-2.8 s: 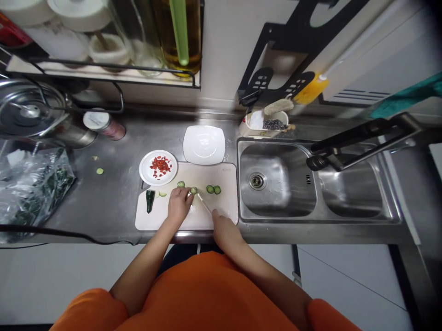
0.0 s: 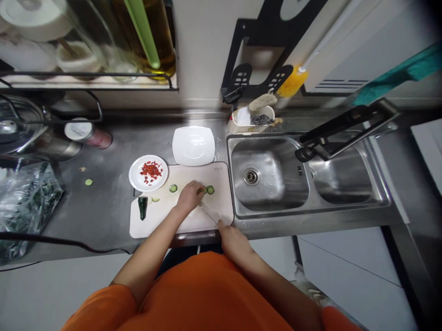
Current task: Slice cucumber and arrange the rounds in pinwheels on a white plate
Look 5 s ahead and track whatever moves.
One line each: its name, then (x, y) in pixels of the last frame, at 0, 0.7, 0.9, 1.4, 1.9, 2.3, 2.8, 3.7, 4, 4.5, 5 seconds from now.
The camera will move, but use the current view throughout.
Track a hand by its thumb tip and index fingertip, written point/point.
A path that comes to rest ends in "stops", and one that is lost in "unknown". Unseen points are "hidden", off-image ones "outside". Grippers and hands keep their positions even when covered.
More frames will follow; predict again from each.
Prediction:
kitchen knife with black handle: (213, 215) (213, 217) (213, 217) (212, 217) (208, 211) (201, 206) (200, 206) (203, 210) (205, 211) (205, 211) (209, 214)
cucumber slice: hidden (204, 189) (203, 189) (203, 189) (186, 191) (187, 190) (187, 189) (187, 189) (187, 190) (174, 187) (173, 187)
left hand: (201, 192)/(204, 191) (202, 191)/(206, 188) (202, 191)/(205, 189) (201, 192)/(203, 192) (182, 190)/(185, 187) (185, 193)/(185, 187) (185, 194)/(185, 188) (184, 192)/(186, 186) (184, 190)/(187, 190) (169, 187)/(171, 187) (200, 190)/(202, 184)
right hand: (231, 236)/(220, 228) (230, 234)/(220, 229) (229, 234)/(220, 228) (230, 234)/(220, 228) (226, 231)/(217, 223) (213, 220)/(206, 213) (210, 219)/(204, 214) (218, 229)/(209, 218) (221, 233)/(212, 221) (222, 232)/(213, 221) (225, 234)/(216, 224)

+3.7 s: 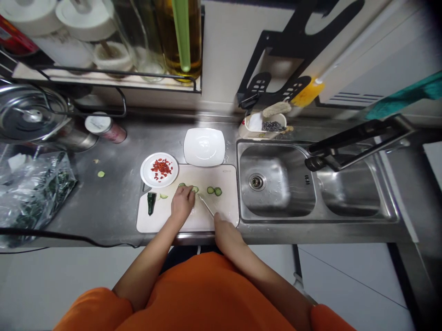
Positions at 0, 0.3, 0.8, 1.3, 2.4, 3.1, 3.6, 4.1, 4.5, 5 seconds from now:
cucumber slice: (195, 189) (195, 190) (182, 186) (182, 186) (182, 186) (182, 186) (182, 186) (182, 186) hidden hidden
cucumber slice: (210, 190) (210, 190) (210, 190) (210, 190) (195, 189) (196, 189) (195, 188) (195, 188) (185, 186) (183, 186)
left hand: (192, 192)/(194, 186) (192, 189)/(195, 190) (178, 186)/(180, 186) (208, 191)/(211, 185) (193, 190)/(194, 185) (193, 193)/(194, 188) (192, 193)/(193, 187) (192, 192)/(193, 187) (186, 188)/(186, 189) (197, 188)/(198, 183)
right hand: (224, 230)/(216, 219) (228, 235)/(219, 223) (228, 235)/(219, 223) (232, 236)/(222, 226) (232, 231)/(222, 218) (219, 220)/(212, 214) (217, 219)/(211, 213) (221, 225)/(213, 216) (228, 232)/(219, 219) (230, 234)/(221, 225)

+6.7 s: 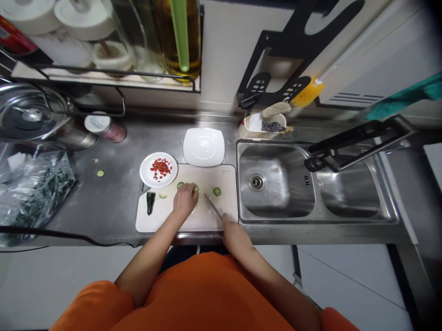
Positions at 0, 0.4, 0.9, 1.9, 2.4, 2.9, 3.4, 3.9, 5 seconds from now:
kitchen knife with black handle: (217, 211) (211, 205) (209, 206) (214, 212) (214, 212) (214, 213) (215, 215) (216, 214) (214, 209)
cucumber slice: (195, 188) (196, 190) (195, 189) (195, 189) (195, 189) (183, 185) stops
cucumber slice: (217, 191) (217, 191) (217, 191) (217, 191) (217, 191) (217, 191) (217, 191) (217, 192) (196, 190)
left hand: (194, 191)/(196, 188) (194, 193)/(193, 187) (193, 192)/(195, 188) (189, 190)/(191, 191) (193, 192)/(195, 189) (182, 186)/(182, 186) (209, 190)/(212, 187) (216, 192)/(218, 192) (193, 195)/(194, 190)
right hand: (232, 231)/(223, 221) (223, 223)/(216, 213) (219, 220)/(213, 212) (229, 232)/(220, 221) (229, 232)/(221, 222) (229, 233)/(221, 221) (229, 233)/(220, 221) stops

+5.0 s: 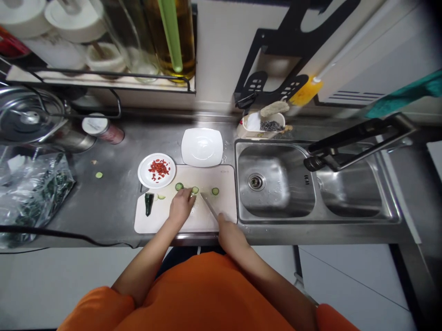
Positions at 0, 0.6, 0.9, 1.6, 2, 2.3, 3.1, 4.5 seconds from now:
cucumber slice: (195, 190) (195, 190) (195, 190) (195, 190) (184, 188) (179, 187) stops
cucumber slice: (215, 191) (215, 191) (215, 191) (215, 191) (215, 191) (215, 191) (216, 191) (195, 191)
left hand: (192, 196)/(193, 190) (192, 194)/(194, 188) (193, 194)/(194, 188) (193, 192)/(194, 189) (188, 190)/(188, 190) (174, 188)/(174, 186) (213, 192)/(216, 192) (192, 194)/(193, 189)
right hand: (227, 230)/(219, 219) (218, 223)/(211, 213) (217, 221)/(211, 214) (220, 229)/(213, 218) (227, 234)/(219, 222) (227, 234)/(219, 220) (226, 235)/(218, 225) (222, 226)/(214, 217)

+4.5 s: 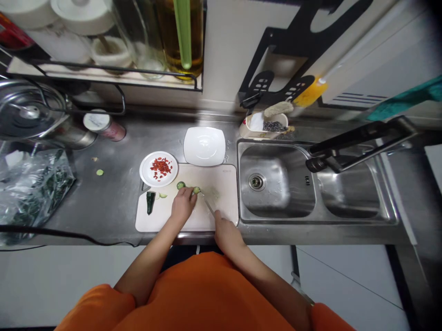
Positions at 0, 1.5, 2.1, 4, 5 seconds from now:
kitchen knife with black handle: (211, 209) (209, 209) (214, 213) (231, 192) (231, 192)
white square plate: (204, 146) (204, 146) (204, 146) (205, 146) (203, 183)
cucumber slice: (197, 190) (197, 190) (181, 186) hidden (174, 190)
left hand: (194, 193)/(195, 188) (193, 193)/(196, 188) (177, 187)/(178, 184) (190, 155)/(188, 153) (183, 197)/(182, 192)
right hand: (224, 226)/(216, 217) (223, 230)/(215, 218) (230, 235)/(220, 224) (228, 154)/(225, 151) (227, 192)/(225, 190)

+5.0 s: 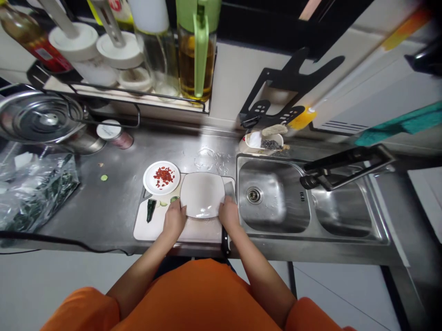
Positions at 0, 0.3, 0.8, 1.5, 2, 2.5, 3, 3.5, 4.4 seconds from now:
cucumber slice: (174, 200) (174, 200) (174, 200) (176, 203) (200, 196) (202, 188) (204, 183) (203, 179) hidden
left hand: (183, 207)/(182, 202) (183, 206)/(180, 199) (173, 202)/(173, 199) (177, 207)/(174, 208) (200, 193)/(196, 194) (203, 186)/(201, 183) (200, 176)/(202, 176) (200, 176)/(201, 175) (198, 187)/(204, 178)
right hand: (225, 204)/(223, 202) (224, 205)/(224, 202) (219, 216)/(218, 210) (203, 220)/(199, 216) (205, 196)/(203, 198) (208, 190)/(206, 192) (207, 183)/(205, 185) (208, 183)/(209, 184) (206, 191)/(202, 183)

